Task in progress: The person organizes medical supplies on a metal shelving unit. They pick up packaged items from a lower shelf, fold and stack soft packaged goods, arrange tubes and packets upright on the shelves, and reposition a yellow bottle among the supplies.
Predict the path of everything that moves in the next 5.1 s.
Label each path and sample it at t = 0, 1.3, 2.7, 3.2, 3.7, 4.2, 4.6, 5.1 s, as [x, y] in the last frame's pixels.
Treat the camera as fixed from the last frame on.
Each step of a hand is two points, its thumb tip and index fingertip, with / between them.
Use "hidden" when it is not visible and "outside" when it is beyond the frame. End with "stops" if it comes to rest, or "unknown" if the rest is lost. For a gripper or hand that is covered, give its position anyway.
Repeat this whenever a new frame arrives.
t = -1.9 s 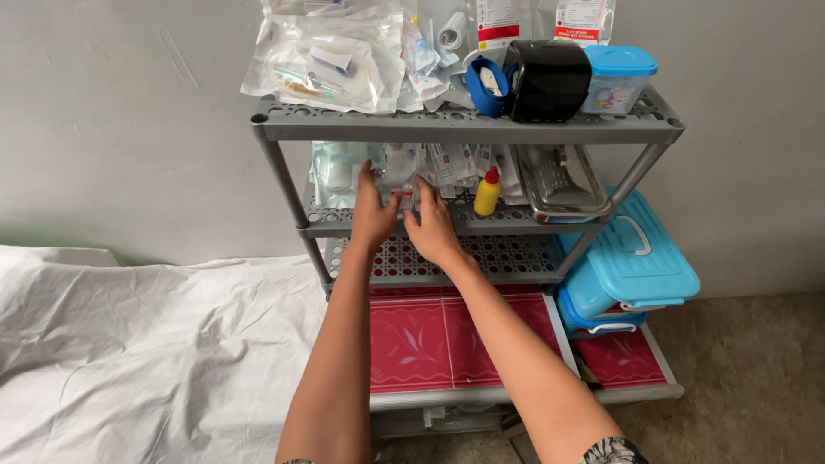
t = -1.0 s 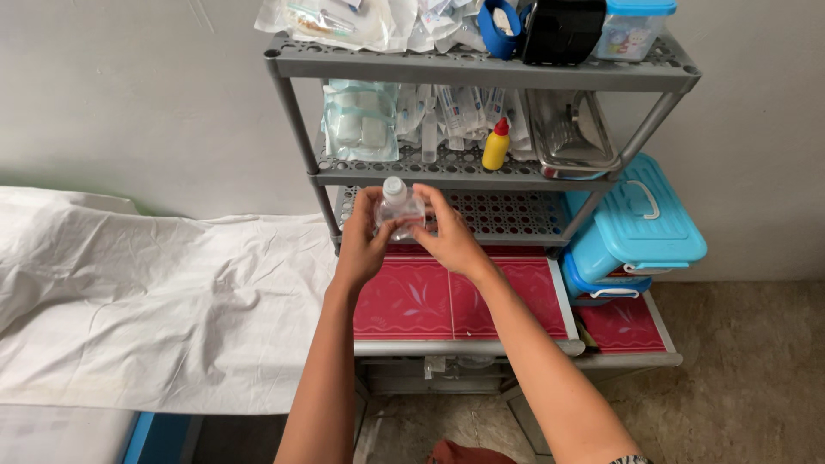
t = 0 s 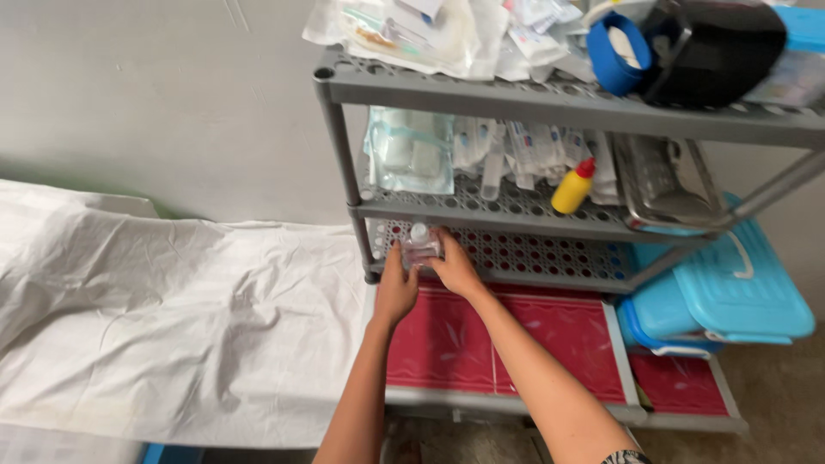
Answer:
light blue gauze packet: [411, 155] [411, 155] [411, 155] [411, 155] [417, 146] [419, 145] [422, 146] [435, 144]
left hand: [420, 259]/[398, 231] [418, 249]/[401, 226] [414, 222]/[407, 217] [402, 179]/[404, 131] [398, 181]/[403, 124] [395, 167]/[402, 127] [386, 152]/[400, 123] [399, 150]/[413, 125]
right hand: [420, 255]/[425, 224] [419, 223]/[432, 208] [405, 260]/[409, 241] [431, 190]/[433, 172] [428, 178]/[431, 157] [427, 177]/[431, 149] [434, 171]/[447, 136] [440, 166]/[446, 142]

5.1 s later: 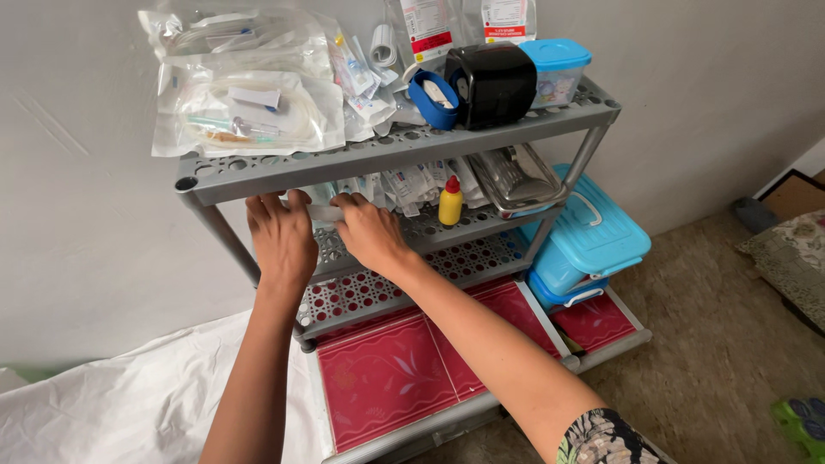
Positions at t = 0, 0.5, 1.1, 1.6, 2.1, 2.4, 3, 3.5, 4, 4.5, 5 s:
light blue gauze packet: [324, 214] [331, 204] [363, 234] [399, 317] [375, 319] [366, 285] [364, 308] [407, 340] [409, 342] [416, 347] [369, 289]
bunch of light blue gauze packets: hidden hidden [289, 209] [289, 209] [289, 209] [289, 209] [289, 209] [317, 215] [313, 215] stops
left hand: [295, 223]/[299, 197] [311, 218]/[286, 179] [345, 255]/[312, 224] [395, 332]/[379, 312] [368, 335]/[341, 319] [365, 334]/[347, 313] [310, 223]/[306, 184] [313, 167]/[301, 128] [311, 221]/[300, 164] [316, 229]/[306, 168] [320, 227]/[311, 164]
right hand: [339, 223]/[335, 201] [361, 208]/[358, 190] [398, 237]/[396, 226] [428, 338]/[421, 324] [383, 320]/[387, 313] [366, 281]/[380, 277] [375, 307]/[373, 304] [421, 348]/[422, 342] [422, 352]/[425, 343] [428, 356]/[428, 346] [390, 306]/[389, 288]

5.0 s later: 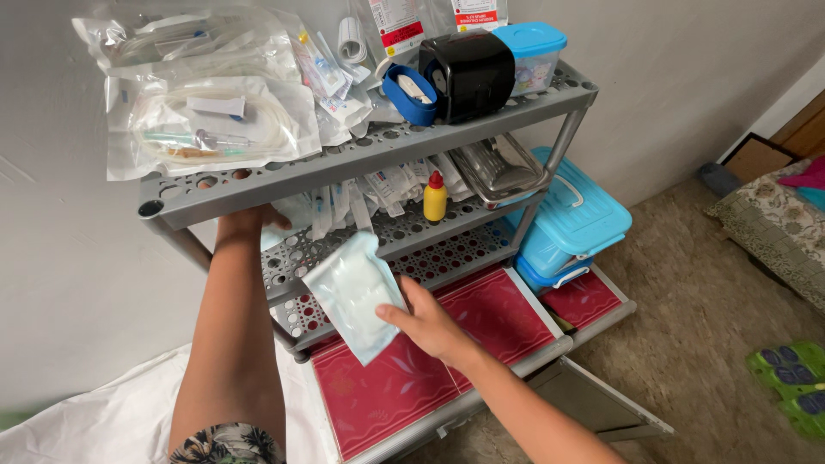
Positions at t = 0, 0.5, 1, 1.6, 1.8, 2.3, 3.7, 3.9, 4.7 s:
light blue gauze packet: [356, 295] [320, 246] [324, 230] [326, 233] [326, 234] [326, 236] [479, 286] [481, 290] [485, 331]
bunch of light blue gauze packets: [284, 219] [273, 228] [270, 231] [271, 231] [270, 229] [260, 231] [460, 393] [469, 395] [447, 394]
left hand: [297, 233]/[280, 167] [295, 223]/[277, 164] [295, 223]/[279, 185] [292, 196]/[274, 164] [286, 187]/[266, 157] [262, 165]/[262, 165] [469, 383]/[457, 348] [481, 385]/[447, 354] [452, 366]/[440, 344]
right hand: [378, 308]/[376, 290] [338, 257]/[337, 248] [336, 235]/[334, 233] [341, 238]/[338, 235] [339, 238]/[337, 235] [336, 240]/[336, 235] [507, 329]/[489, 321] [502, 322]/[489, 328] [482, 365]/[464, 336]

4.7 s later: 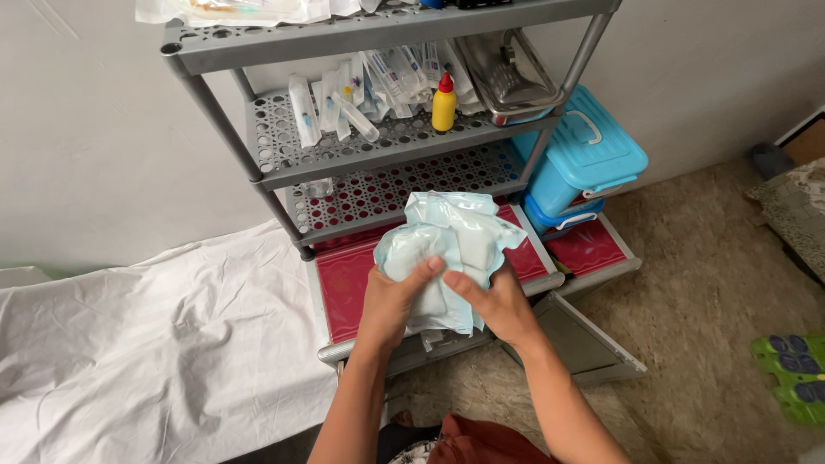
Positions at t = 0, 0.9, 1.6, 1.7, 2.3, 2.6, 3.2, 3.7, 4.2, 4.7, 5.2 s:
light blue gauze packet: [474, 238] [459, 210] [442, 169] [451, 167] [432, 190] [425, 206] [451, 223] [448, 223] [426, 235] [423, 248] [467, 237]
bunch of light blue gauze packets: [423, 271] [411, 242] [389, 199] [390, 196] [388, 219] [383, 234] [401, 245] [360, 246] [384, 241] [383, 250] [419, 245]
left hand: [437, 262]/[431, 249] [379, 240]/[403, 224] [327, 195]/[359, 183] [348, 197]/[366, 191] [367, 210]/[359, 194] [341, 224]/[373, 218] [368, 245]/[377, 229] [350, 242]/[355, 231] [379, 229]/[379, 216] [395, 251]/[375, 234] [420, 281]/[381, 232]
right hand: [466, 266]/[455, 245] [451, 226]/[454, 209] [423, 207]/[422, 172] [428, 206]/[423, 178] [421, 219]/[411, 202] [413, 233]/[401, 221] [433, 251]/[426, 234] [459, 216]/[435, 218] [433, 226]/[418, 233] [428, 244]/[419, 240] [469, 245]/[438, 242]

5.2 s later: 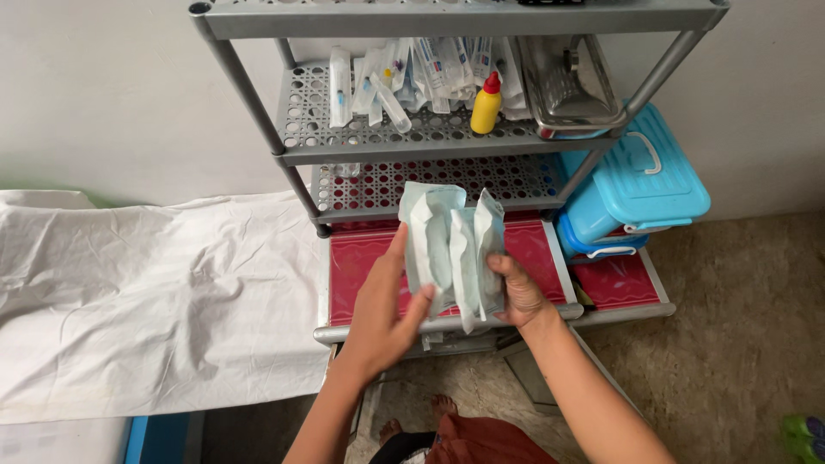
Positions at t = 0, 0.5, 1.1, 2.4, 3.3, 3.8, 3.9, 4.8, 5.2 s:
light blue gauze packet: [489, 251] [419, 241] [418, 203] [392, 187] [390, 172] stops
bunch of light blue gauze packets: [436, 249] [403, 217] [408, 207] [383, 187] [382, 173] stops
left hand: [428, 288]/[398, 228] [409, 248]/[374, 207] [387, 202]/[365, 188] [357, 188]/[358, 182] [372, 210]/[374, 192] [376, 218]/[378, 196] [384, 217]/[385, 197] [462, 201]/[466, 186] [440, 174]/[442, 159]
right hand: [490, 258]/[459, 246] [420, 251]/[421, 235] [415, 203]/[418, 196] [405, 175]/[420, 159] [431, 217]/[433, 192] [431, 227]/[432, 199] [440, 226]/[440, 198] [511, 207]/[506, 186] [502, 187]/[496, 168]

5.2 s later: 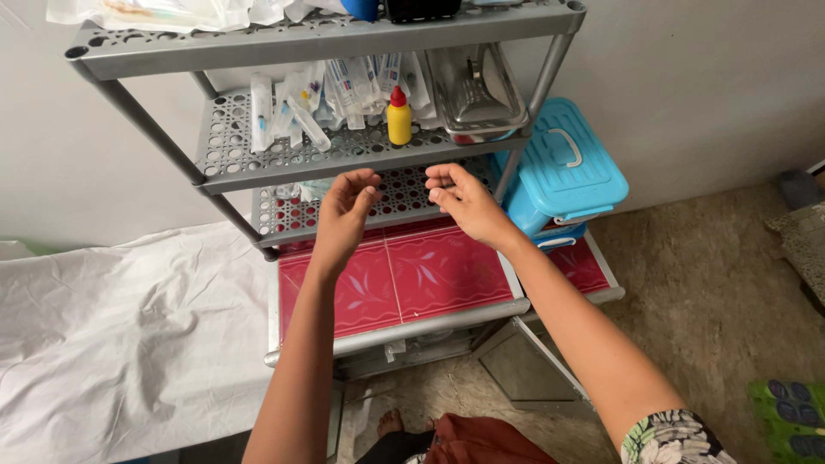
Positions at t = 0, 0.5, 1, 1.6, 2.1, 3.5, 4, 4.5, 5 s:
packaged syringe with blue needle: [262, 113] [262, 113] [262, 113] [265, 101] [256, 106] [258, 103] [258, 99] [293, 118] [336, 140]
clear wrapped syringe: [308, 125] [308, 125] [308, 125] [308, 125] [290, 117] hidden hidden hidden [300, 157]
left hand: [372, 188]/[373, 173] [297, 173]/[292, 159] [287, 149]/[273, 132] [338, 132]/[277, 125] [337, 141]/[287, 127] [318, 138]/[261, 99] [312, 127]/[255, 89] [273, 125]/[216, 86] [349, 189]/[318, 155]
right hand: [434, 194]/[429, 176] [366, 177]/[362, 160] [374, 190]/[370, 180] [388, 199]/[381, 191] [379, 203]/[372, 196] [356, 194]/[351, 189] [371, 197]/[367, 191] [365, 197]/[359, 192] [354, 164]/[350, 161]

